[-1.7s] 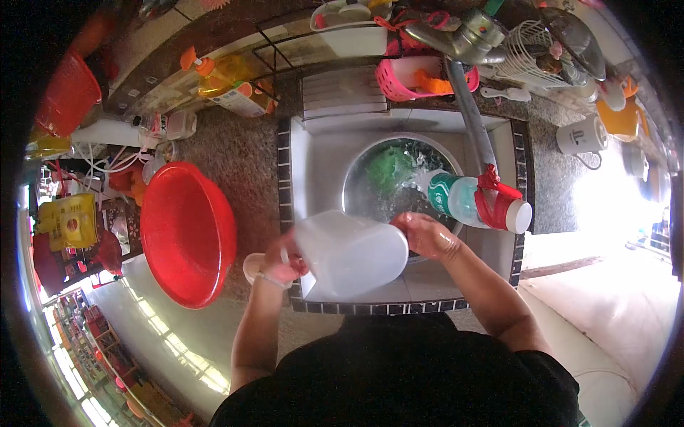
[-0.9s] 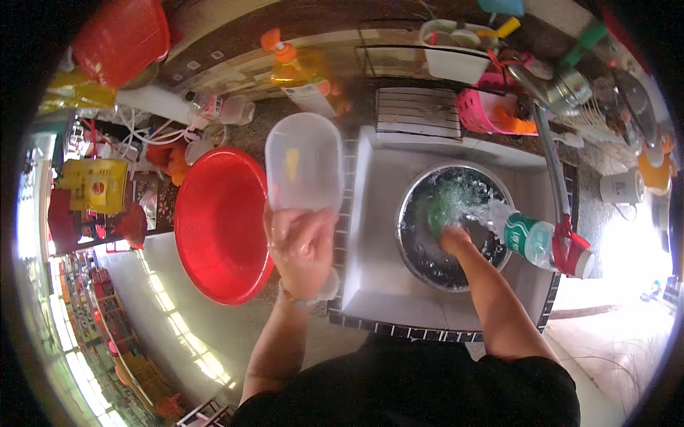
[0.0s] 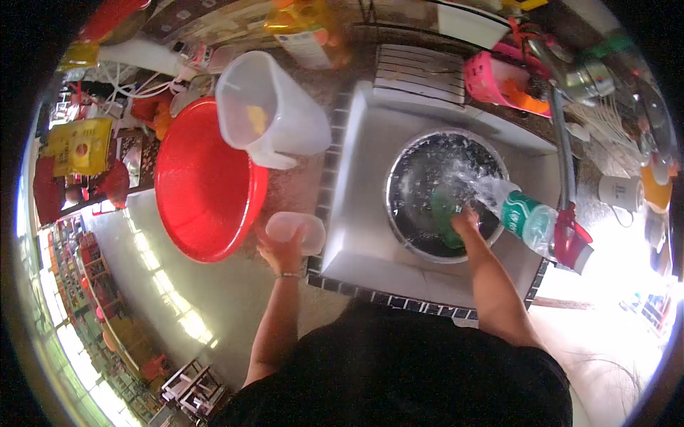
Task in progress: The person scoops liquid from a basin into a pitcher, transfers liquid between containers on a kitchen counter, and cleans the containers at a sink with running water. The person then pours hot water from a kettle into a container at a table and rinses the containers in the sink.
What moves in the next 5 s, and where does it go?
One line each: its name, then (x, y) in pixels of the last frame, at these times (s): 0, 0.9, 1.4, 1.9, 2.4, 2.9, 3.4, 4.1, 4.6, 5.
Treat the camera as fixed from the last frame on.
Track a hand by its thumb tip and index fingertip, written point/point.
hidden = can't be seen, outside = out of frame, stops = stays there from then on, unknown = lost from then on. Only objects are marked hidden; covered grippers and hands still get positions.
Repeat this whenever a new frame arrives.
white oval pitcher lid: (296, 232) (452, 209) (455, 186) (452, 208) (448, 212) (456, 176) (446, 201) (436, 207) stops
green dishcloth: (447, 219) (454, 222) (454, 199) (455, 209) (470, 222) (452, 197) (453, 179) (462, 198) (460, 218) (461, 217)
left hand: (298, 228)/(258, 221) (443, 170)/(443, 163) (440, 176)/(465, 180) (472, 211)/(457, 178) (437, 186)/(447, 186) (431, 171)/(459, 177) (454, 201)/(451, 182) (439, 204)/(443, 191) (429, 204)/(437, 197) (435, 200)/(433, 197)
right hand: (453, 220)/(456, 208) (470, 199)/(469, 194) (454, 202)/(456, 198) (472, 187)/(465, 181) (492, 183)/(479, 179) (448, 206)/(444, 192) (447, 187)/(447, 169) (452, 200)/(457, 186) (439, 222)/(451, 193) (443, 221)/(467, 186)

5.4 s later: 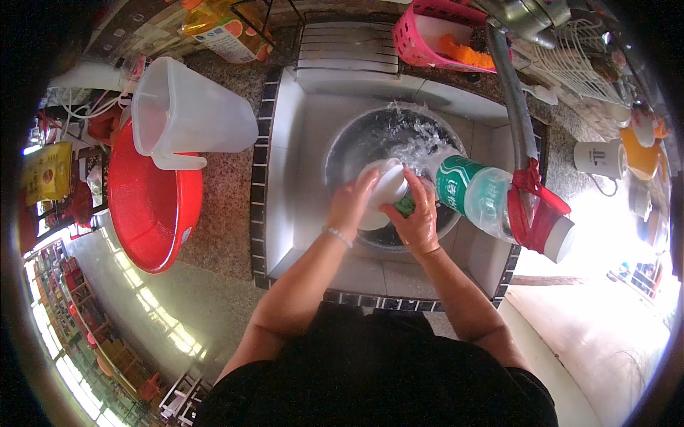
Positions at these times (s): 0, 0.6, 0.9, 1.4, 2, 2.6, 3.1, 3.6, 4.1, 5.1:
white oval pitcher lid: (379, 193) (387, 188) (395, 177) (391, 176) (388, 178) (395, 168) (413, 192) (426, 168) (406, 149) (515, 256)
green dishcloth: (405, 204) (417, 188) (417, 182) (417, 194) (423, 182) (402, 196) (432, 199) (417, 189) stops
left hand: (372, 174)/(375, 182) (392, 173)/(387, 176) (406, 168)/(391, 166) (394, 168)/(377, 171) (392, 160)/(382, 166) (386, 159)/(399, 156) (395, 175)/(395, 179) (431, 164)/(424, 150) (409, 152)/(398, 136) unknown
right hand: (386, 209)/(406, 171) (450, 171)/(447, 162) (435, 161)/(432, 152) (426, 168)/(424, 161) (414, 160)/(414, 155) (420, 189)/(415, 177) (435, 153)/(436, 147) (470, 164)/(462, 155) (418, 181)/(425, 162) (506, 288)/(520, 246)

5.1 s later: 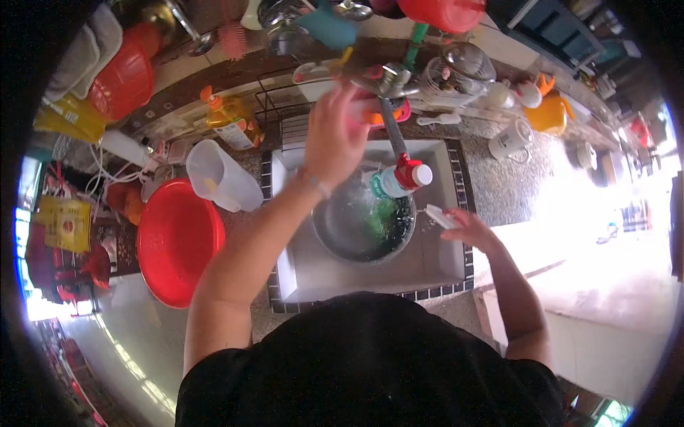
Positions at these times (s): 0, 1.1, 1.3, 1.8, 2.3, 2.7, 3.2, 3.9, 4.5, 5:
translucent plastic pitcher: (222, 176) (222, 176) (222, 176) (222, 176) (219, 169) (251, 238) (284, 251) (249, 386) outside outside
white oval pitcher lid: (441, 218) (364, 242) (345, 242) (358, 248) (394, 249) (446, 273) (474, 258) (305, 347) outside outside
left hand: (367, 122)/(357, 87) (340, 233)/(338, 221) (319, 235)/(317, 222) (235, 217)/(219, 216) (230, 187)/(236, 193) (308, 233)/(293, 238) (364, 287)/(361, 284) (242, 424)/(246, 413) outside outside
right hand: (442, 237)/(445, 213) (385, 234)/(363, 234) (355, 251)/(355, 237) (367, 251)/(373, 243) (404, 252)/(401, 244) (454, 279)/(461, 266) (479, 266)/(488, 248) (311, 352)/(307, 340) outside (133, 388)/(130, 379)

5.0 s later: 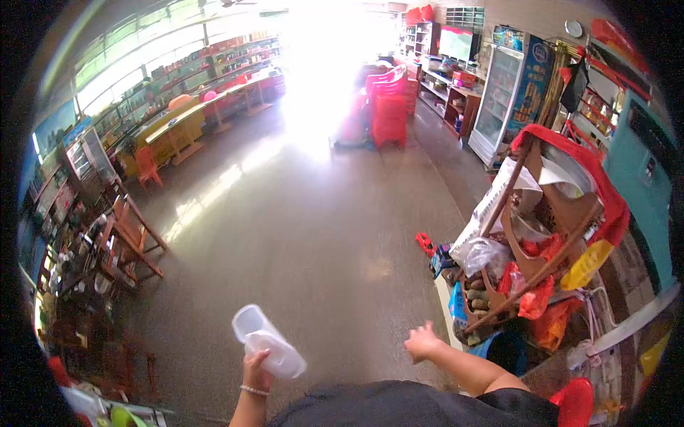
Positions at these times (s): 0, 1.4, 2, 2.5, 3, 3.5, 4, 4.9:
translucent plastic pitcher: (254, 329) (307, 133) (185, 176) (125, 248) (85, 274) (65, 264) (62, 250) (68, 250)
white oval pitcher lid: (276, 354) (307, 132) (192, 175) (132, 242) (90, 270) (68, 266) (62, 254) (64, 256)
steel kettle with black handle: hidden hidden hidden (86, 237) (86, 237) (86, 237) (85, 237) (59, 232)
left hand: (269, 352)/(265, 337) (305, 134)/(303, 136) (193, 173)/(190, 175) (132, 241)/(129, 247) (89, 269)/(88, 274) (67, 267)/(67, 267) (61, 255)/(61, 254) (63, 256)/(65, 254)
right hand: (399, 357)/(402, 341) (315, 129)/(315, 123) (238, 172)/(238, 171) (217, 198)/(222, 196) (119, 234)/(121, 236) (99, 237)/(101, 237) (89, 241)/(91, 240) (61, 228)/(63, 225)

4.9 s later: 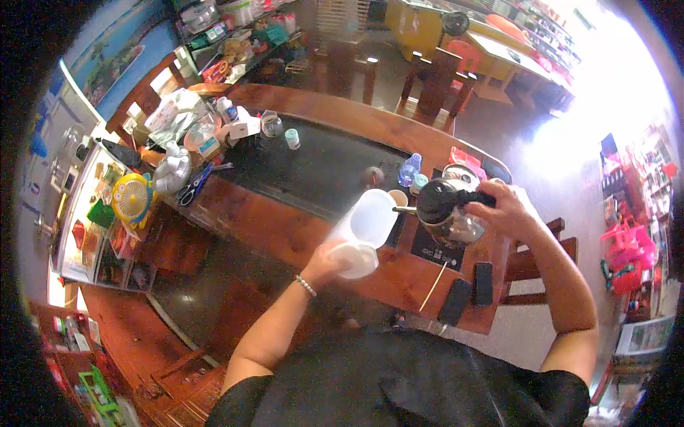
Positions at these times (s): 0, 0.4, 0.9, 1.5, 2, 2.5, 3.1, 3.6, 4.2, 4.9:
translucent plastic pitcher: (364, 223) (366, 222) (359, 223) (350, 231) (347, 235) (347, 234) (347, 234) (348, 233) (344, 234) (354, 239)
white oval pitcher lid: (354, 259) (346, 259) (341, 259) (336, 268) (337, 270) (335, 271) (336, 272) (335, 273) (335, 273) (321, 260)
steel kettle with black handle: (449, 212) (427, 191) (406, 184) (408, 187) (383, 191) (380, 193) (373, 202) (364, 207) (394, 204) (451, 226)
left hand: (350, 265)/(352, 243) (343, 264)/(347, 246) (337, 263)/(343, 245) (330, 270)/(338, 254) (330, 273)/(339, 258) (329, 276)/(335, 257) (326, 279)/(331, 257) (327, 278)/(333, 260) (328, 277)/(330, 257) (317, 248)/(307, 234)
right hand: (474, 208)/(483, 197) (439, 192)/(445, 174) (413, 187)/(428, 170) (421, 187)/(428, 170) (409, 188)/(412, 178) (403, 190)/(410, 177) (397, 199)/(403, 184) (386, 199)/(393, 187) (402, 202)/(408, 185) (471, 235)/(468, 230)

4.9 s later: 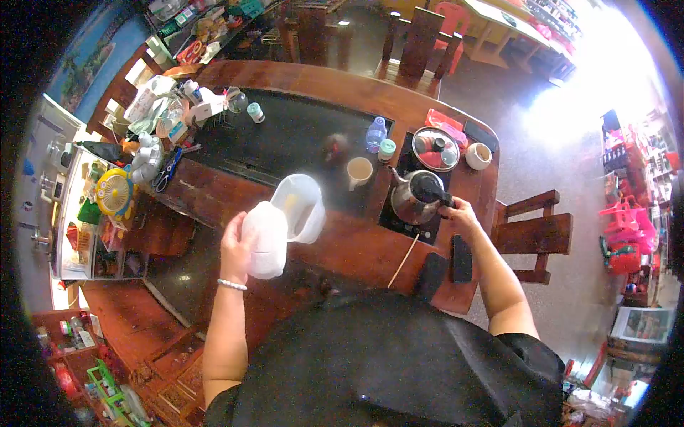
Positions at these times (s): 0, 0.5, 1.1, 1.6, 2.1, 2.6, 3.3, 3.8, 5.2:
translucent plastic pitcher: (299, 209) (299, 209) (299, 209) (299, 209) (299, 209) (299, 209) (294, 219) (290, 221) (303, 220)
white oval pitcher lid: (264, 240) (298, 194) (296, 201) (304, 196) (306, 195) (304, 199) (290, 203) (274, 205) (289, 207)
left hand: (257, 229)/(250, 214) (297, 178)/(293, 165) (297, 185)/(291, 169) (316, 211)/(303, 167) (316, 213)/(309, 169) (315, 217)/(302, 170) (289, 250)/(262, 213) (281, 246)/(269, 234) (276, 218)/(280, 202)
right hand: (440, 208)/(438, 201) (441, 213)/(441, 210) (450, 213)/(460, 196) (437, 252)/(430, 234) (432, 245)/(424, 229) (436, 239)/(431, 228) (379, 229)/(385, 211) (258, 233)/(261, 191) (297, 189)/(303, 168)

